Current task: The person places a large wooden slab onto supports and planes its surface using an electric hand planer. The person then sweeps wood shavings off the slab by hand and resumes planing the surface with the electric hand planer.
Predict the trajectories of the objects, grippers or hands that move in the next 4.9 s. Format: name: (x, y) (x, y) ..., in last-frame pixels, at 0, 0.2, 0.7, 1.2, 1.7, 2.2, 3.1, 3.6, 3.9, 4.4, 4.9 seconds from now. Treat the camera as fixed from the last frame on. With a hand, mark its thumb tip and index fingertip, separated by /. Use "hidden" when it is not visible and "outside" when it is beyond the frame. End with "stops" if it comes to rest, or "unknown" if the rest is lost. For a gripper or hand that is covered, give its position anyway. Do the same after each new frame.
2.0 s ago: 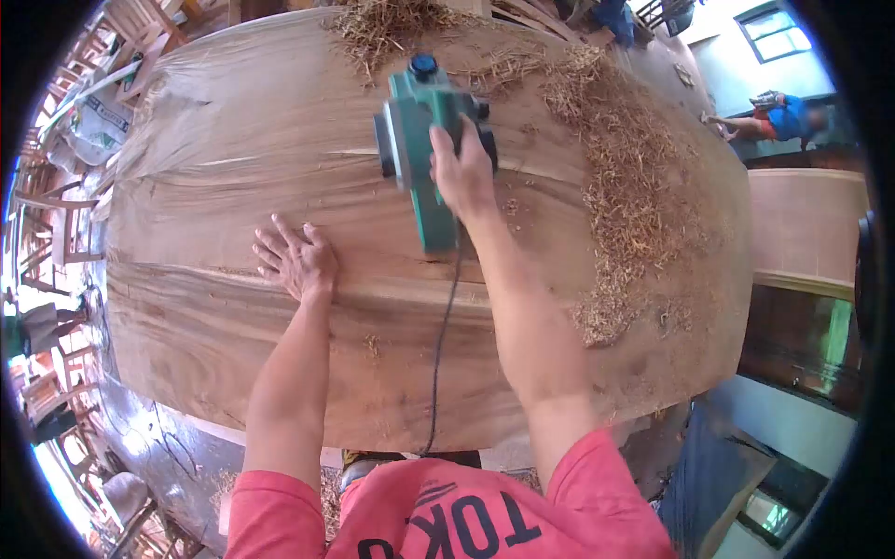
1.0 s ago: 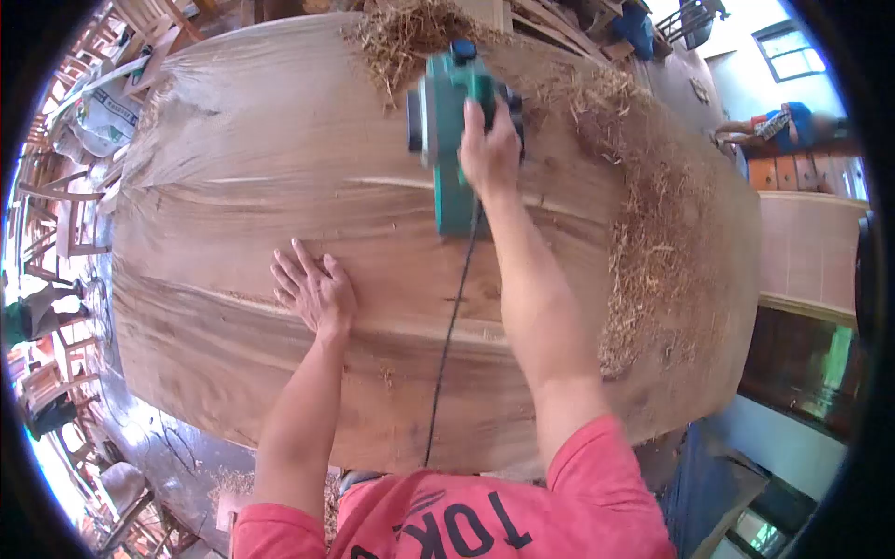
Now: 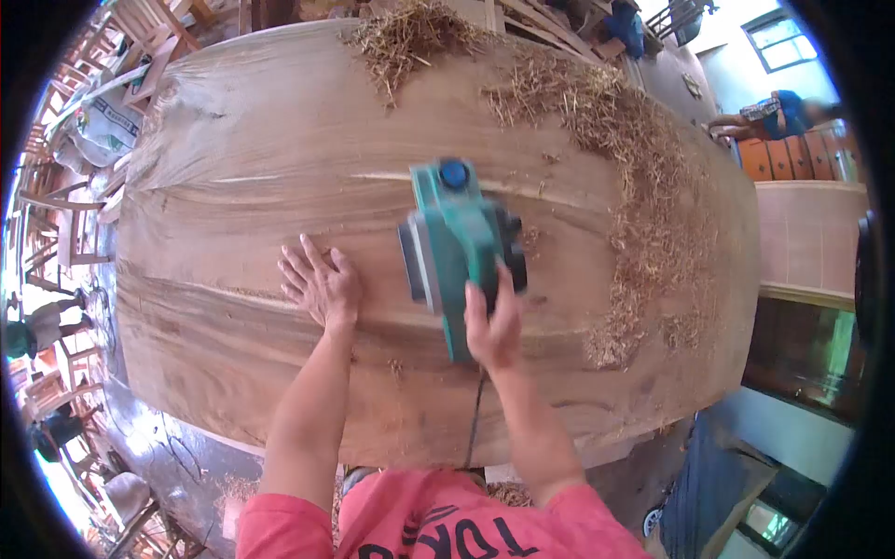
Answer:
green electric hand planer: (460, 252) (442, 126) (521, 339) (533, 230) (529, 352) (526, 174) (569, 394) (580, 234) (557, 123) (567, 343) (571, 238)
left hand: (333, 252)/(300, 237) (334, 254)/(301, 237) (334, 252)/(301, 236) (402, 254)/(368, 234) (403, 254)/(369, 234) (404, 250)/(369, 229) (584, 372)/(577, 348) (468, 214)/(434, 191) (460, 217)/(435, 192) (453, 217)/(429, 194) (453, 217)/(428, 194)
right hand: (471, 288)/(487, 259) (453, 114)/(462, 103) (537, 388)/(550, 361) (549, 241)/(557, 222) (540, 403)/(551, 375) (535, 174)/(541, 160) (567, 444)/(581, 420) (588, 250)/(592, 233) (573, 107)/(570, 104) (579, 399)/(589, 370) (584, 271)/(588, 250)

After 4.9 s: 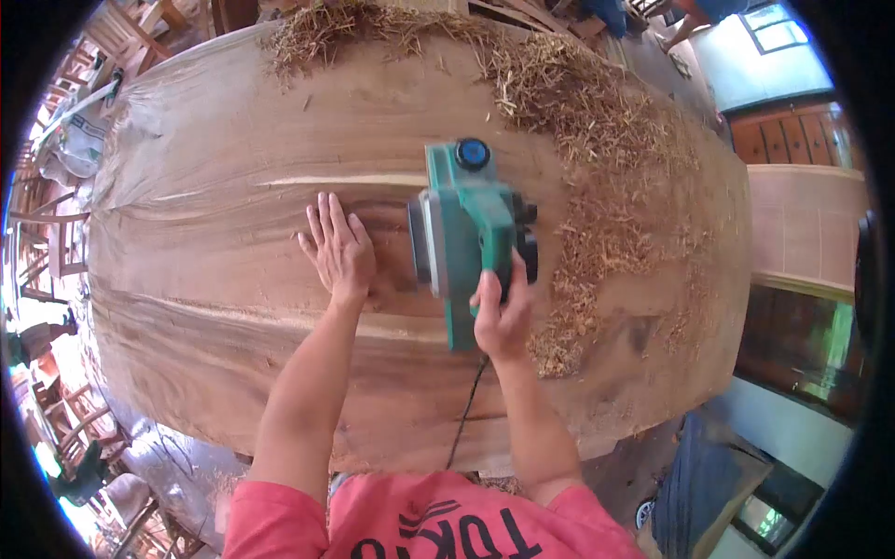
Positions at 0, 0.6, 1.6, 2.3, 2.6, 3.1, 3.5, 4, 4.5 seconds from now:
green electric hand planer: (471, 235) (460, 92) (516, 194) (516, 350) (516, 347) (497, 79) (548, 312) (561, 322) (533, 84)
left hand: (353, 217)/(328, 195) (357, 216)/(333, 191) (370, 218)/(338, 197) (371, 218)/(341, 195) (378, 217)/(343, 198) (390, 211)/(350, 194) (391, 211)/(351, 194) (403, 215)/(366, 200) unknown
right hand: (484, 275)/(498, 247) (465, 72)/(472, 71) (534, 208)/(538, 194) (530, 411)/(539, 381) (534, 410)/(534, 388) (507, 53)/(511, 55) (566, 363)/(572, 333) (572, 376)/(581, 349) (551, 66)/(545, 70)

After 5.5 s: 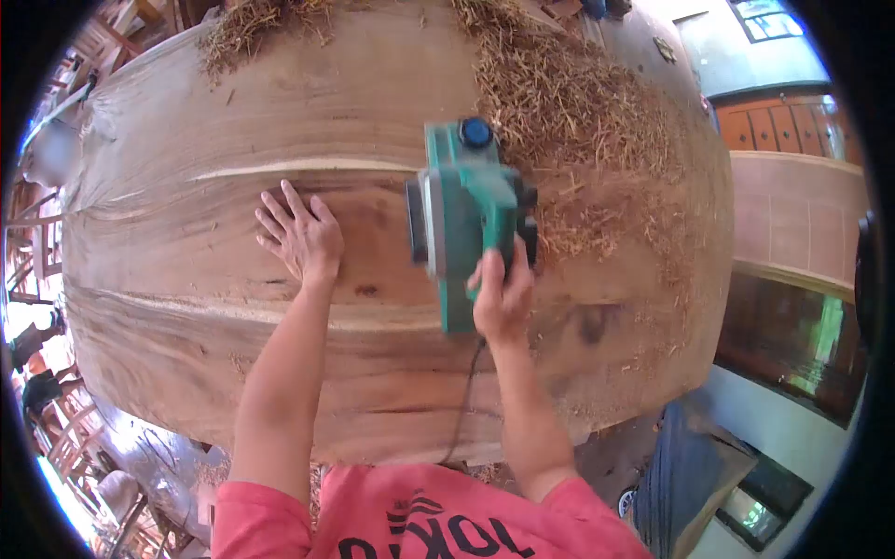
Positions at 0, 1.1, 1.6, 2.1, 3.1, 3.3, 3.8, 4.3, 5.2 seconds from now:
green electric hand planer: (468, 217) (466, 440) (470, 150) (482, 140) (512, 93) (514, 109) (512, 355) (511, 85) (507, 401)
right hand: (488, 254)/(494, 232) (475, 500)/(477, 480) (483, 155)/(488, 152) (493, 125)/(504, 122) (533, 75)/(529, 78) (536, 96)/(529, 97) (527, 423)/(528, 403) (535, 71)/(526, 78) (512, 463)/(522, 439)

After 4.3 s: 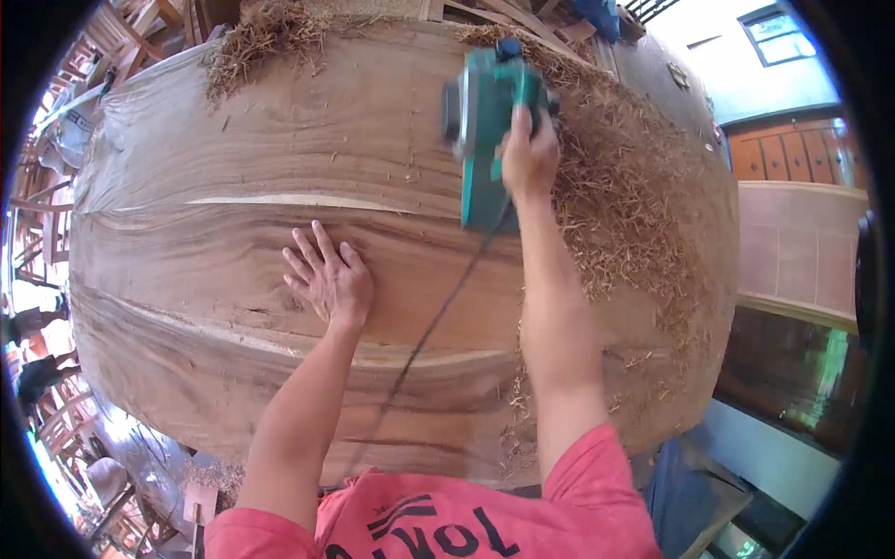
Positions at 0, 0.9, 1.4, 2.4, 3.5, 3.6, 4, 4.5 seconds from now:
green electric hand planer: (495, 123) (480, 442) (525, 184) (444, 421) (507, 452) (511, 457) (552, 322) (562, 162)
left hand: (342, 246)/(313, 224) (345, 245)/(314, 224) (346, 247)/(316, 224) (289, 235)/(262, 223) (314, 232)/(279, 217) (340, 242)/(305, 223) (407, 261)/(372, 240) unknown
right hand: (519, 108)/(513, 114) (480, 502)/(492, 480) (538, 183)/(533, 179) (445, 482)/(456, 457) (511, 500)/(519, 484) (513, 507)/(521, 492) (559, 356)/(566, 336) (583, 149)/(575, 146)

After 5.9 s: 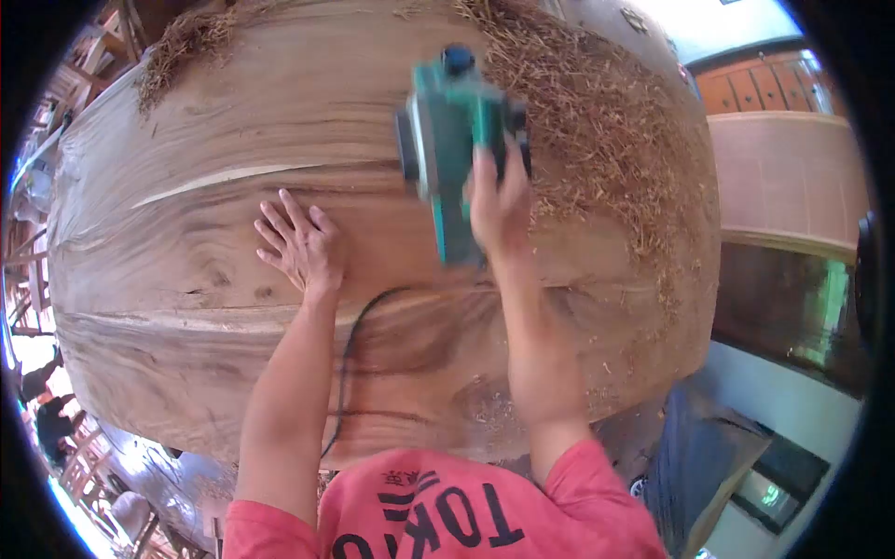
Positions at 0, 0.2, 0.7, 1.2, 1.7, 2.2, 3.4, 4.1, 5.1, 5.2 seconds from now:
green electric hand planer: (460, 147) (494, 334) (499, 171) (492, 351) (482, 69) (483, 247) (473, 121) (543, 205) (543, 219) (544, 171)
left hand: (313, 210)/(281, 193) (311, 210)/(279, 195) (316, 209)/(281, 194) (318, 211)/(285, 194) (319, 212)/(289, 191) (316, 208)/(288, 189) (319, 205)/(287, 189) (391, 208)/(352, 188) stops
right hand: (481, 155)/(492, 139) (513, 398)/(523, 370) (521, 178)/(517, 167) (505, 423)/(510, 400) (506, 49)/(503, 56) (506, 289)/(504, 270) (488, 112)/(500, 108) (559, 219)/(562, 205) (567, 243)/(559, 235) (567, 175)/(557, 170)

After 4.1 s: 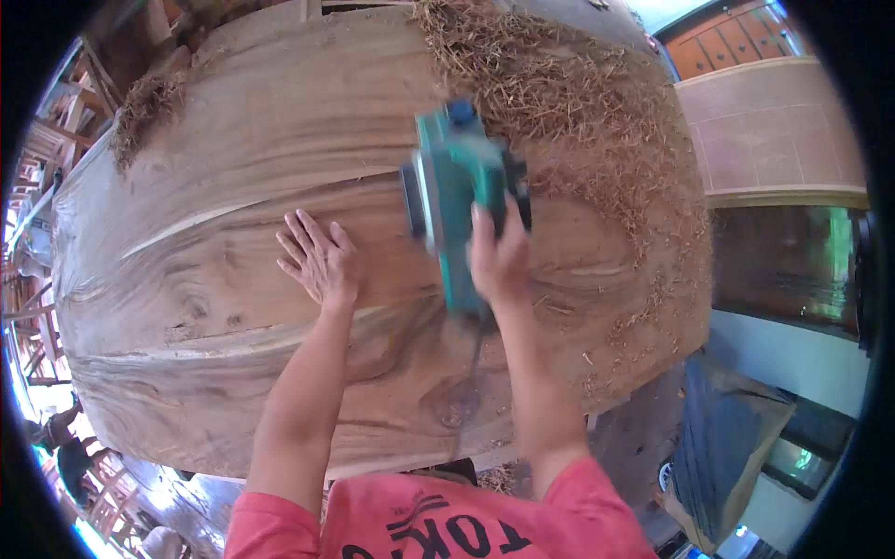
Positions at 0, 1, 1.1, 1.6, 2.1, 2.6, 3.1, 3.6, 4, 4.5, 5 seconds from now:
green electric hand planer: (463, 198) (466, 212) (460, 164) (470, 187) (487, 313) (441, 54) (477, 357) (436, 167) (420, 52) (509, 411) (469, 164)
right hand: (478, 209)/(488, 194) (492, 233)/(488, 225) (481, 163)/(478, 159) (489, 189)/(489, 179) (509, 371)/(514, 344) (453, 32)/(455, 44) (497, 416)/(503, 386) (449, 180)/(456, 168) (423, 31)/(430, 38) (515, 455)/(518, 443) (466, 158)/(472, 149)

